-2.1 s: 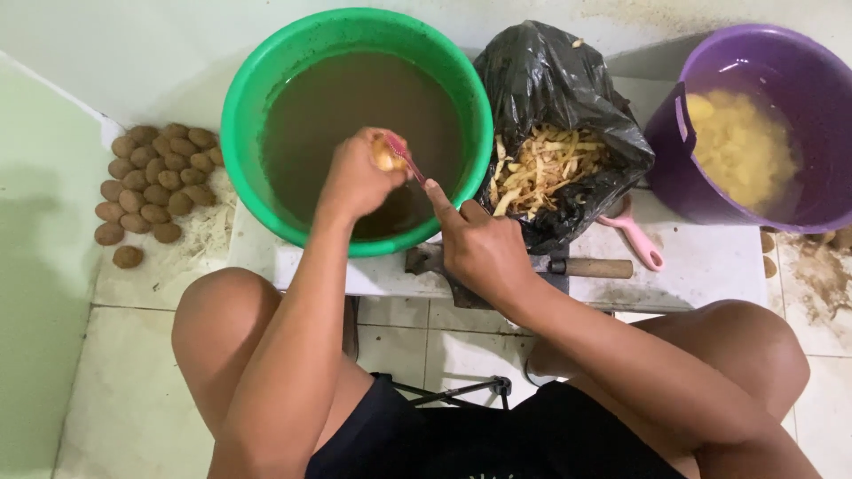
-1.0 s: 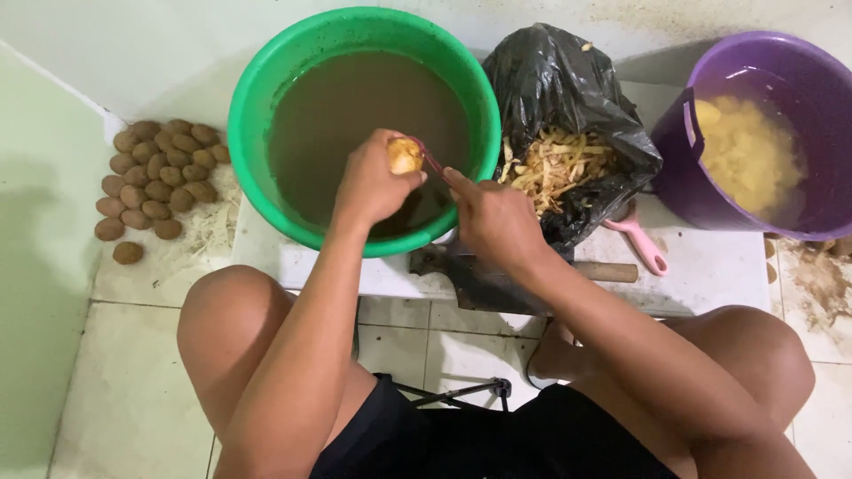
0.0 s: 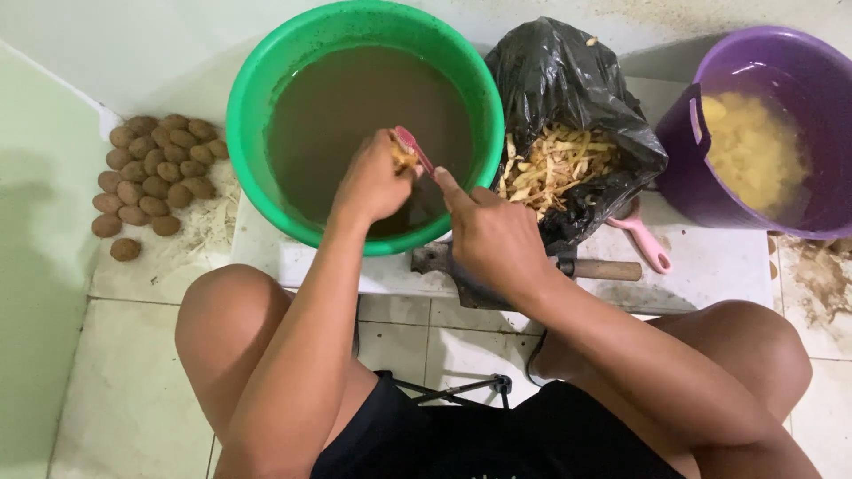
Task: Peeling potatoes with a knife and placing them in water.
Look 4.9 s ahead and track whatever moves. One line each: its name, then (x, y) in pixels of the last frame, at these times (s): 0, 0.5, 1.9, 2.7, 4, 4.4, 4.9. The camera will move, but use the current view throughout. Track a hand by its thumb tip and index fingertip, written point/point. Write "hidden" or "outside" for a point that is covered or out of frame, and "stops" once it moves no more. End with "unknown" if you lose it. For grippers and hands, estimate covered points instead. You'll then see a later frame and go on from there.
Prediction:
yellow-brown potato: (402, 157) (403, 158) (416, 155) (426, 154) (392, 149) (407, 152) (411, 156)
pink toothbrush: (421, 156) (425, 162) (439, 149) (440, 144) (419, 162) (415, 163) (432, 148)
left hand: (420, 171)/(401, 147) (419, 176)/(395, 146) (421, 195)/(403, 141) (437, 184)/(415, 134) (414, 172)/(388, 133) (419, 177)/(396, 142) (421, 175)/(401, 139)
right hand: (460, 203)/(441, 177) (459, 214)/(443, 183) (470, 199)/(454, 170) (472, 199)/(456, 166) (454, 221)/(434, 186) (453, 229)/(430, 183) (465, 202)/(447, 168)

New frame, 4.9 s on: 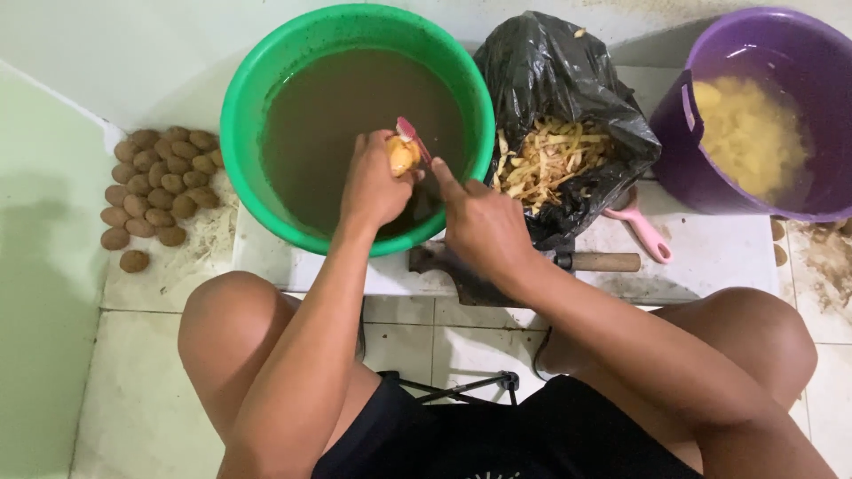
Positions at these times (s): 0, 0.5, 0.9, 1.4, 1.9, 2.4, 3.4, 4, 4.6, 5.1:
yellow-brown potato: (402, 156) (385, 145) (400, 148) (395, 151) (400, 149) (402, 139) (390, 149) (391, 151) (396, 151) (387, 147)
pink toothbrush: (421, 146) (411, 163) (407, 167) (416, 158) (430, 138) (428, 181) (408, 158) (413, 152) (424, 147) (406, 168)
left hand: (413, 174)/(391, 140) (406, 165)/(379, 128) (416, 171)/(390, 134) (414, 169)/(387, 133) (414, 172)/(394, 122) (413, 134)/(405, 121) (412, 165)/(390, 135) (406, 170)/(384, 134) stops
right hand: (456, 198)/(437, 166) (449, 225)/(426, 183) (445, 218)/(421, 180) (449, 219)/(429, 179) (460, 187)/(443, 158) (449, 198)/(438, 191) (448, 213)/(425, 173) (452, 210)/(430, 173) (461, 194)/(441, 161) (450, 222)/(426, 188)

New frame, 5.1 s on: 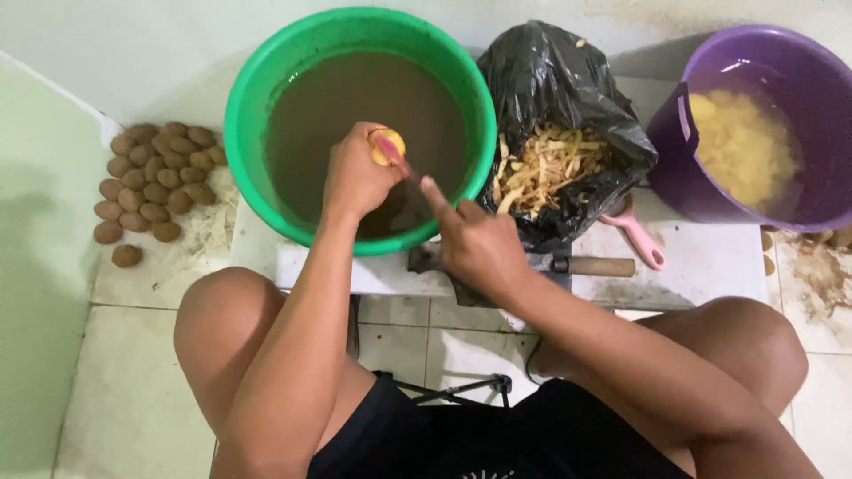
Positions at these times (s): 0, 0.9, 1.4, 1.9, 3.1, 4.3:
pink toothbrush: (405, 168) (415, 168) (423, 190) (403, 147) (409, 156) (392, 172)
left hand: (406, 173)/(383, 136) (391, 160)/(374, 115) (409, 168)/(398, 119) (396, 162)/(378, 128) (390, 172)/(378, 138) (397, 172)/(389, 144)
right hand: (447, 222)/(425, 187) (445, 210)/(429, 187) (439, 202)/(434, 199) (439, 194)/(420, 166) (448, 207)/(426, 176) (440, 220)/(412, 193)

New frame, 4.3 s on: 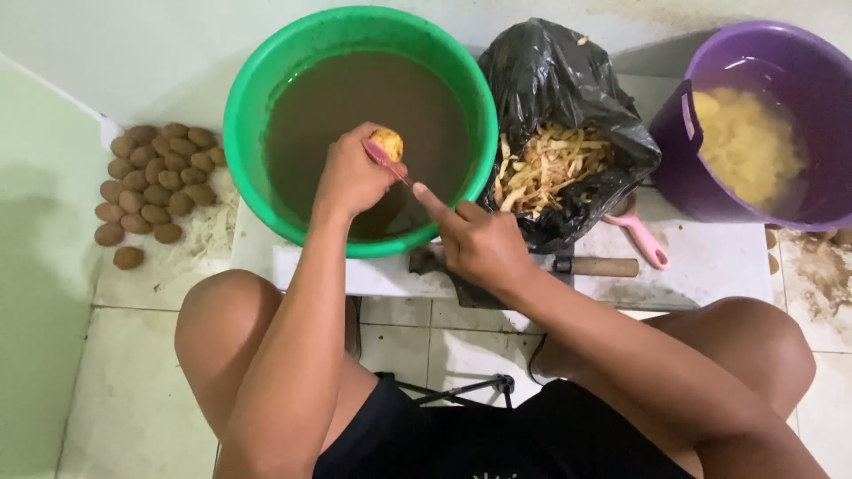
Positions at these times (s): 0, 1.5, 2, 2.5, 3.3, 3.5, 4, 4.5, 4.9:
pink toothbrush: (397, 173) (415, 159) (416, 152) (428, 146) (441, 142) (415, 154) (413, 160) (408, 171) (409, 170)
left hand: (402, 173)/(393, 145) (396, 170)/(392, 139) (398, 170)/(390, 139) (406, 169)/(397, 135) (402, 179)/(388, 128) (401, 171)/(373, 129) (402, 166)/(374, 141) stops
right hand: (445, 221)/(416, 194) (460, 207)/(433, 177) (457, 203)/(434, 175) (461, 193)/(442, 166) (464, 167)/(452, 148) (454, 195)/(435, 170) (452, 219)/(429, 183) (450, 236)/(423, 193) (453, 233)/(426, 190)

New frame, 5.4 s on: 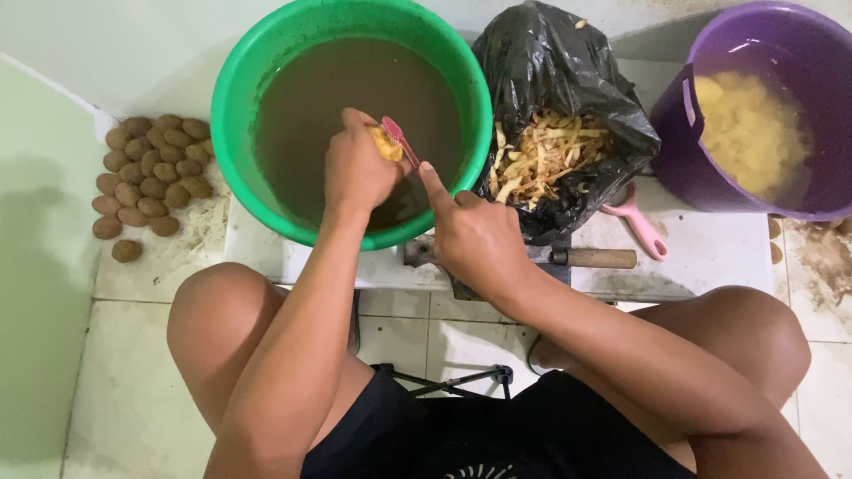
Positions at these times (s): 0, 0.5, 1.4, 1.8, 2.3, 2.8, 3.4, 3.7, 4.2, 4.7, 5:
yellow-brown potato: (386, 142) (401, 151) (380, 145) (385, 142) (393, 144) (395, 137) (391, 137) (399, 151) (377, 168) (389, 151) (376, 146)
pink toothbrush: (407, 149) (411, 154) (428, 160) (419, 149) (421, 150) (422, 151) (421, 153) (426, 173) (431, 170) (437, 148) (417, 159)
left hand: (406, 163)/(369, 127) (418, 176)/(384, 137) (404, 161)/(370, 122) (412, 157)/(377, 120) (416, 164)/(390, 120) (424, 154)/(395, 110) (420, 153)/(379, 96) (422, 171)/(394, 116) (396, 201)/(381, 143) (404, 180)/(383, 123) (392, 169)/(375, 117)
right hand: (450, 214)/(425, 172) (449, 221)/(425, 176) (457, 190)/(444, 175) (450, 187)/(437, 168) (446, 185)/(433, 164) (450, 183)/(435, 151) (448, 187)/(434, 165) (441, 192)/(433, 177) (450, 181)/(441, 171) (481, 194)/(459, 161) (466, 202)/(437, 168)

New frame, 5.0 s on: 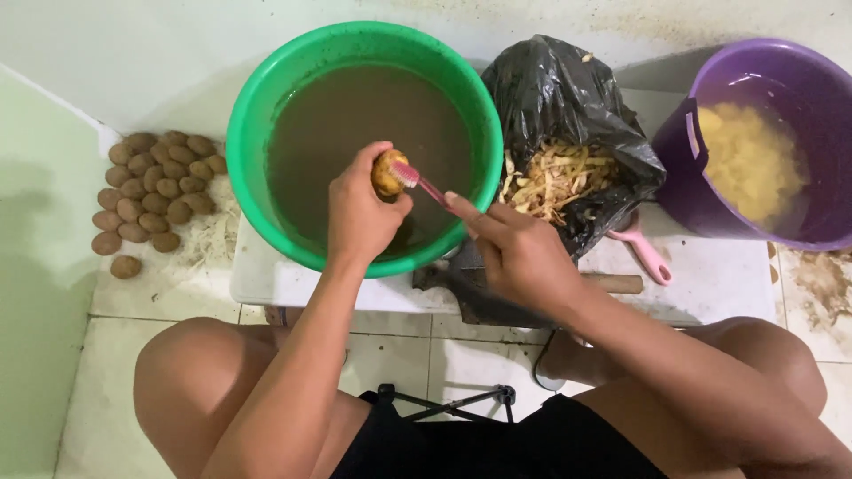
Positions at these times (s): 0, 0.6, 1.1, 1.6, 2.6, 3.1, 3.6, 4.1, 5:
yellow-brown potato: (389, 173) (388, 173) (399, 171) (392, 177) (398, 188) (394, 185) (397, 187) (395, 185) (401, 166)
left hand: (403, 196)/(388, 146) (402, 200)/(392, 150) (410, 194)/(397, 145) (409, 194)/(390, 154) (417, 207)/(393, 168) (416, 204)/(382, 171) (422, 205)/(389, 173) (420, 201)/(384, 169) (420, 179)/(394, 142)
right hand: (479, 231)/(450, 197) (463, 204)/(448, 190) (458, 207)/(453, 197) (466, 205)/(455, 195) (463, 222)/(446, 188) (463, 222)/(444, 189) (468, 224)/(448, 190) (465, 216)/(445, 186) (472, 201)/(460, 189)

